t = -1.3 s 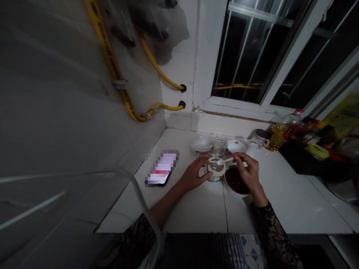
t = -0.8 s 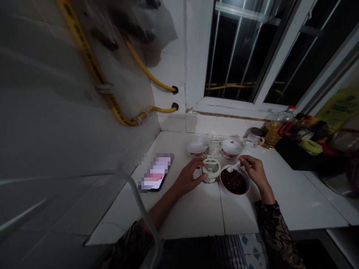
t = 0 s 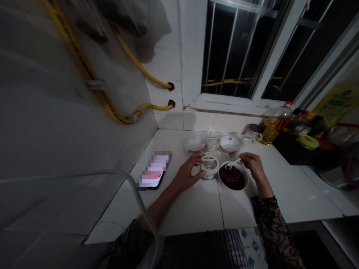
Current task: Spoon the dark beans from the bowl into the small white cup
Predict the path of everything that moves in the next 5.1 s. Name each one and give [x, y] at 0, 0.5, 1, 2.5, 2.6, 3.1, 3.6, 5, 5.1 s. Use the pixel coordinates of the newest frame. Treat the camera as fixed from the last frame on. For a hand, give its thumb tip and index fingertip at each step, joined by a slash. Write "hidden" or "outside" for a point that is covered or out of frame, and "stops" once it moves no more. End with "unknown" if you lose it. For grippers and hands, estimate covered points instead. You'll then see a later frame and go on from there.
small white plastic spoon: [233, 163] [233, 163] [230, 158] [231, 164] [231, 164] [232, 164] [227, 157] [233, 165] [233, 164]

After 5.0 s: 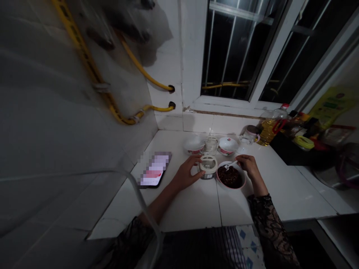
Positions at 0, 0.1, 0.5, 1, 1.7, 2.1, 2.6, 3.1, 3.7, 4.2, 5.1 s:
small white plastic spoon: [231, 164] [231, 164] [231, 164] [231, 160] [227, 157] [230, 165] [228, 166] [229, 165] [228, 164] [228, 165] [228, 159]

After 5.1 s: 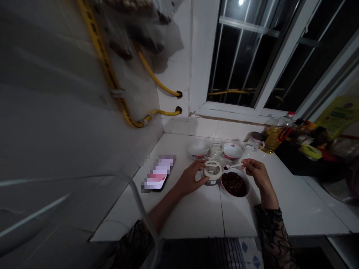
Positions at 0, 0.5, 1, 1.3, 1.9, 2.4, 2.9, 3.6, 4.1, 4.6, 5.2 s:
small white plastic spoon: [233, 166] [227, 166] [230, 172] [234, 171] [234, 171] [233, 167] [219, 168] [227, 166] [236, 173] [235, 171] [235, 170]
left hand: [206, 177]/[206, 170] [207, 177]/[206, 170] [207, 177]/[206, 170] [207, 177]/[206, 170] [206, 177]/[206, 170] [207, 177]/[207, 169] [207, 175]/[206, 169] [206, 170]/[208, 165] [209, 178]/[208, 162] [207, 178]/[207, 162] [207, 178]/[207, 165]
right hand: [241, 160]/[242, 164] [236, 163]/[234, 164] [236, 166]/[236, 169] [240, 166]/[240, 167] [240, 167]/[240, 167] [242, 164]/[241, 164] [227, 167]/[223, 169] [239, 162]/[238, 163] [243, 165]/[241, 167] stops

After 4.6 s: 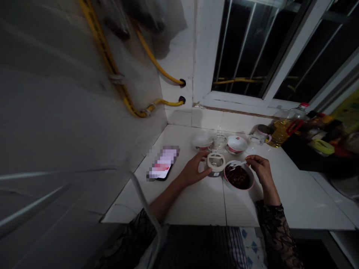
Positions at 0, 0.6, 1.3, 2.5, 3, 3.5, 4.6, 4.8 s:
small white plastic spoon: [239, 164] [239, 163] [235, 157] [238, 165] [239, 165] [228, 157] [235, 167] [237, 166]
left hand: [210, 169]/[211, 154] [210, 170]/[210, 157] [210, 170]/[209, 161] stops
right hand: [246, 160]/[245, 160] [248, 159]/[248, 159] [247, 155]/[244, 157] [246, 159]/[246, 161] [248, 160]/[247, 160] [238, 154]/[236, 156] [242, 162]/[241, 163] [243, 162]/[242, 163]

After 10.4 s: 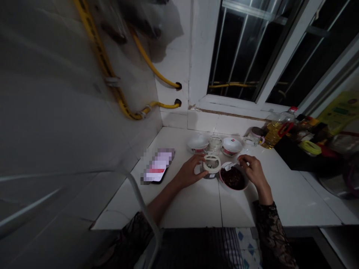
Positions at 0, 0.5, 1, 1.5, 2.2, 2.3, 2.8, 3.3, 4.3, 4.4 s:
small white plastic spoon: [232, 164] [232, 168] [232, 167] [234, 166] [225, 160] [232, 160] [232, 172] [236, 168] [221, 163] [224, 161]
right hand: [239, 160]/[236, 162] [239, 162]/[237, 164] [241, 162]/[239, 163] [242, 161]/[241, 162] [235, 158]/[231, 160] [243, 157]/[239, 158] [238, 164]/[236, 167] [244, 162]/[242, 164] [228, 161]/[223, 163] [235, 159]/[230, 161]

